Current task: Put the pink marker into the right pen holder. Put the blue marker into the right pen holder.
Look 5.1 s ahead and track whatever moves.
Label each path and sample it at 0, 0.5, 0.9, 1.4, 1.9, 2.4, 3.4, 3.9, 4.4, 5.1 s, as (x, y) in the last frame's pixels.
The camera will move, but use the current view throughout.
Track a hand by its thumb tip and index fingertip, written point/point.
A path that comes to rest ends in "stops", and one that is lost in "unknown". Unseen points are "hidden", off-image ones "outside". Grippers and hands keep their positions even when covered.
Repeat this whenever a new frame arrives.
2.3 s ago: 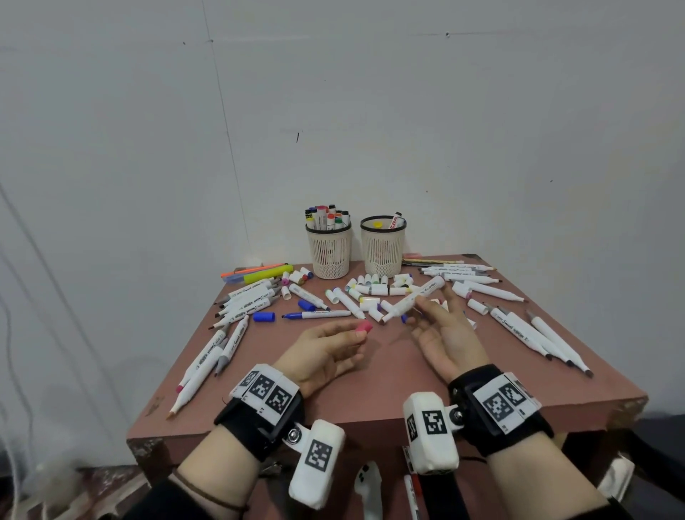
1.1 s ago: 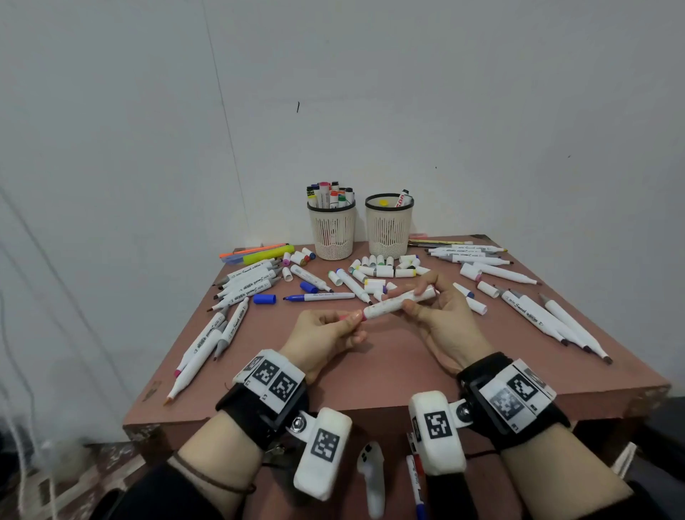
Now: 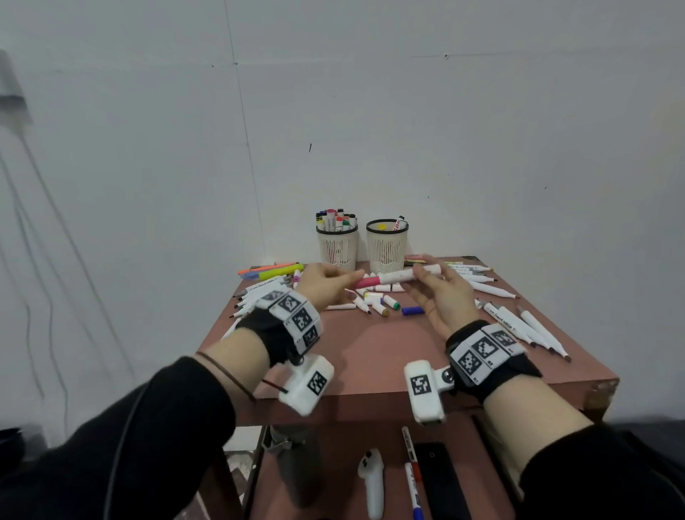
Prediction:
white marker with pink end: (409, 274) (417, 190) (406, 202) (399, 212) (395, 222) hidden hidden hidden hidden hidden
pink marker cap: (367, 282) (389, 210) (394, 220) hidden hidden hidden hidden hidden hidden hidden
thick white marker with blue end: (359, 302) (359, 302) (359, 302) (359, 297) (346, 249) (331, 256) (317, 312) stops
left hand: (362, 271)/(358, 281) (339, 274)/(348, 267) (338, 293)/(350, 289) (350, 295)/(356, 288) (346, 253)/(345, 241) (325, 258)/(324, 254) (308, 318)/(309, 311) stops
right hand: (415, 268)/(421, 256) (415, 185)/(420, 168) (405, 199)/(401, 182) (396, 210)/(400, 194) (393, 218)/(393, 215) (386, 221)/(381, 217) (327, 279)/(314, 282) (294, 299)/(284, 304) (283, 302)/(276, 304) (304, 282)/(297, 286)

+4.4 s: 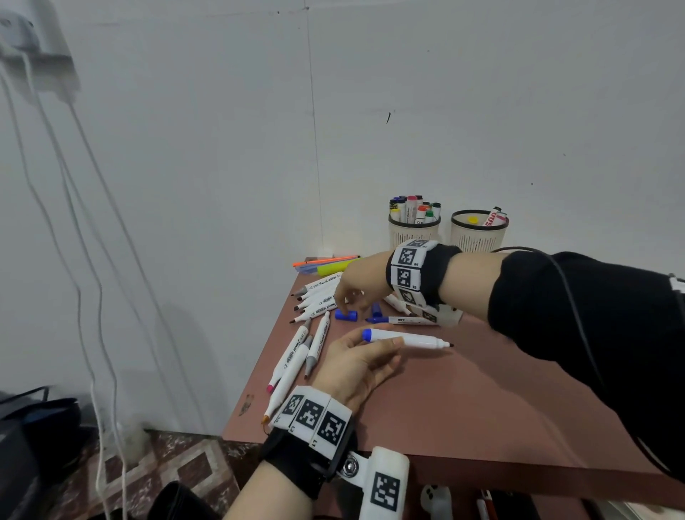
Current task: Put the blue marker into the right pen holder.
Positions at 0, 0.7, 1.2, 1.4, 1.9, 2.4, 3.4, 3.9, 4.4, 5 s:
thick white marker with blue end: (407, 340) (407, 338) (410, 341) (410, 341) (417, 336) (420, 333) (427, 331) (427, 343) (423, 340) (443, 320)
wide blue marker cap: (346, 315) (339, 317) (345, 318) (348, 319) (391, 240) (531, 287) (486, 333) (485, 338) (480, 340) (511, 348)
left hand: (401, 343)/(394, 328) (399, 341)/(393, 328) (402, 343)/(397, 330) (401, 343)/(397, 329) (401, 336)/(399, 333) (405, 330)/(399, 327) (418, 343)/(397, 323) (414, 345)/(412, 341) (406, 336)/(410, 341) (418, 302)/(413, 287)
right hand: (355, 309)/(345, 310) (385, 289)/(376, 293) (361, 312)/(346, 320) (358, 320)/(351, 320) (392, 252)/(366, 241) (532, 275)/(532, 267) (479, 327)/(496, 321) (461, 338)/(465, 323) (457, 340)/(465, 327) (467, 343)/(478, 321)

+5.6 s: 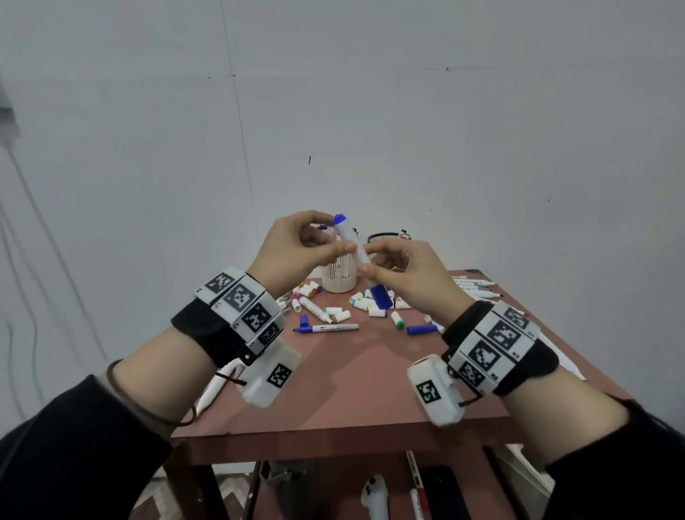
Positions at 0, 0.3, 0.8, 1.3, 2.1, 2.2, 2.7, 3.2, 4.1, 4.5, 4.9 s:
thick white marker with blue end: (356, 250) (389, 213) (400, 197) (393, 222) (393, 242) stops
wide blue marker cap: (381, 296) (382, 254) (387, 224) (389, 244) hidden hidden hidden hidden hidden hidden hidden
thin white marker with blue neck: (327, 327) (327, 327) (345, 326) (337, 321) (345, 330) (350, 338) (349, 335) (344, 330) (337, 327) stops
long blue marker cap: (422, 329) (422, 329) (422, 329) (422, 329) (422, 329) (422, 329) (422, 329) (415, 328) (393, 317) (406, 309) (402, 318)
left hand: (353, 244)/(344, 226) (349, 312)/(347, 301) (356, 325)/(349, 321) (360, 299)/(356, 297) (324, 327)/(325, 321) (328, 335)/(328, 331) (324, 336)/(324, 331) (324, 334)/(322, 327) (320, 332)/(317, 326) (317, 331)/(316, 324) (314, 328)/(314, 323)
right hand: (358, 267)/(358, 253) (383, 227)/(386, 208) (397, 200)/(405, 185) (394, 219)/(390, 198) (396, 231)/(388, 230) (397, 236)/(385, 237) (416, 310)/(400, 310) (419, 330)/(408, 323) (396, 317)/(390, 299) (414, 308)/(414, 299) (404, 317)/(405, 311)

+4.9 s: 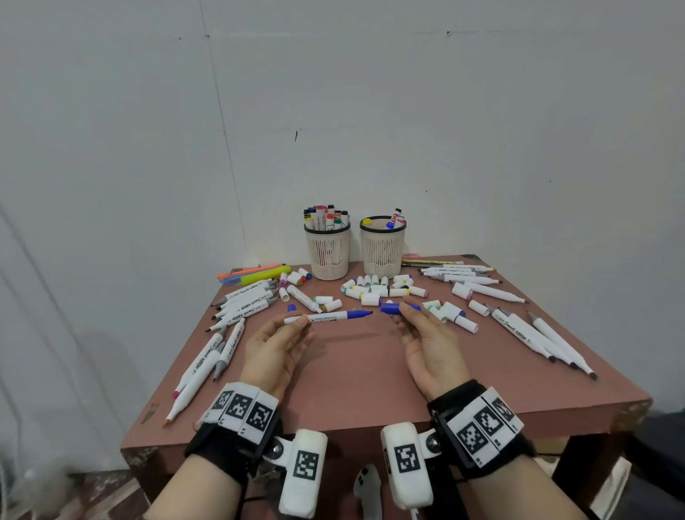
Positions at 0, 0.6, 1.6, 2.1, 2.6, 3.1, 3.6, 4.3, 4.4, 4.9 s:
thin white marker with blue neck: (329, 316) (330, 317) (345, 328) (338, 323) (312, 278) (320, 229) (326, 167) (322, 199) (323, 202) (323, 205)
long blue marker cap: (398, 309) (389, 313) (386, 320) (374, 324) (345, 317) (331, 269) (316, 200) hidden hidden hidden
white printed marker with blue end: (303, 298) (303, 298) (303, 298) (303, 298) (303, 298) (303, 298) (303, 298) (303, 298) (311, 282) (308, 256)
left hand: (302, 320)/(302, 314) (301, 319)/(304, 312) (323, 330)/(327, 333) (312, 325)/(314, 322) (299, 254)/(293, 242) (311, 205)/(309, 198) (291, 282)/(303, 279) (292, 285)/(304, 283) (292, 275)/(303, 274) (296, 263)/(298, 257)
right hand: (400, 308)/(401, 301) (393, 309)/(393, 302) (379, 319)/(380, 313) (373, 322)/(377, 314) (343, 310)/(340, 295) (320, 233)/(317, 219) (329, 176)/(324, 137) (323, 192)/(316, 188) (325, 198)/(320, 194) (324, 205)/(318, 204)

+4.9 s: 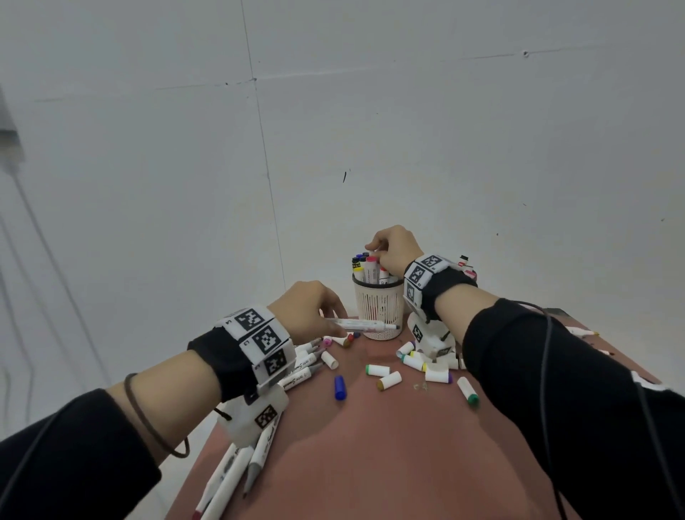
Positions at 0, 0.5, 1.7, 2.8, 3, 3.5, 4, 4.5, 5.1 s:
white printed marker with blue end: (362, 324) (347, 337) (383, 435) (387, 444) (387, 444) (383, 440) (390, 433) (389, 433) (390, 443)
short blue marker cap: (339, 388) (339, 388) (339, 388) (352, 352) (377, 344) (460, 391) (490, 411) (468, 422) (448, 439)
left hand: (347, 330)/(348, 322) (350, 349)/(341, 329) (366, 429)/(361, 422) (373, 437)/(365, 428) (373, 437)/(363, 428) (366, 433)/(360, 428) (360, 429)/(359, 425) (358, 430)/(357, 421) (368, 443)/(367, 426)
right hand: (377, 253)/(369, 252) (394, 257)/(367, 236) (430, 368)/(412, 361) (354, 358)/(338, 345) (376, 349)/(358, 340) (464, 386)/(455, 366) (496, 410)/(500, 397) (473, 423)/(482, 408) (452, 447)/(453, 424)

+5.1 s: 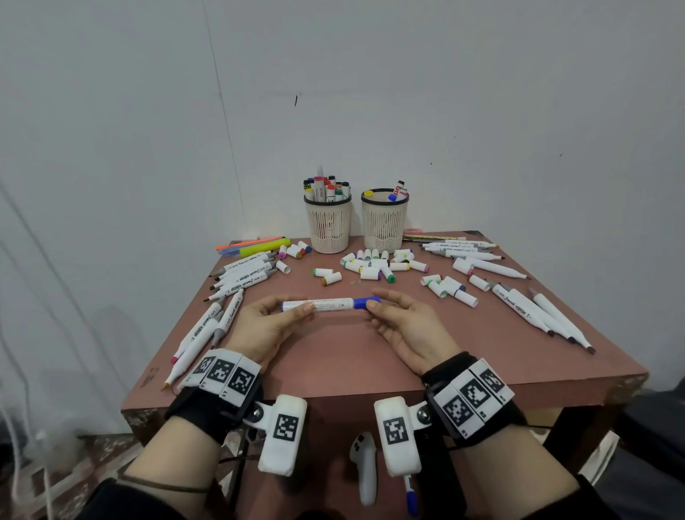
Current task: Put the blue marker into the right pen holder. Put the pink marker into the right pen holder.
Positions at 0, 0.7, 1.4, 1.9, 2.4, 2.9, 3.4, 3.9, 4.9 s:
white printed marker with blue end: (323, 305) (322, 309) (332, 297) (309, 284) (316, 258) (343, 225) (377, 152) (385, 149) (383, 194)
short blue marker cap: (366, 302) (365, 310) (377, 298) (352, 310) (352, 322) (353, 267) (366, 189) (375, 175) hidden
white and grey dual-tip marker: (227, 317) (227, 317) (227, 317) (227, 317) (227, 317) (227, 317) (227, 317) (237, 320) (291, 240)
left hand: (307, 306)/(307, 297) (310, 303)/(311, 306) (305, 299)/(305, 297) (284, 274)/(280, 257) (310, 243)/(305, 216) (271, 267)/(277, 254) (226, 295)/(248, 291) (231, 297)/(258, 303) (294, 254)/(299, 237)
right hand: (368, 306)/(371, 293) (361, 313)/(360, 305) (371, 296)/(372, 290) (349, 314)/(345, 293) (324, 286)/(325, 260) (346, 234)/(339, 214) (380, 163)/(382, 112) (389, 156)/(384, 121) (387, 188)/(382, 185)

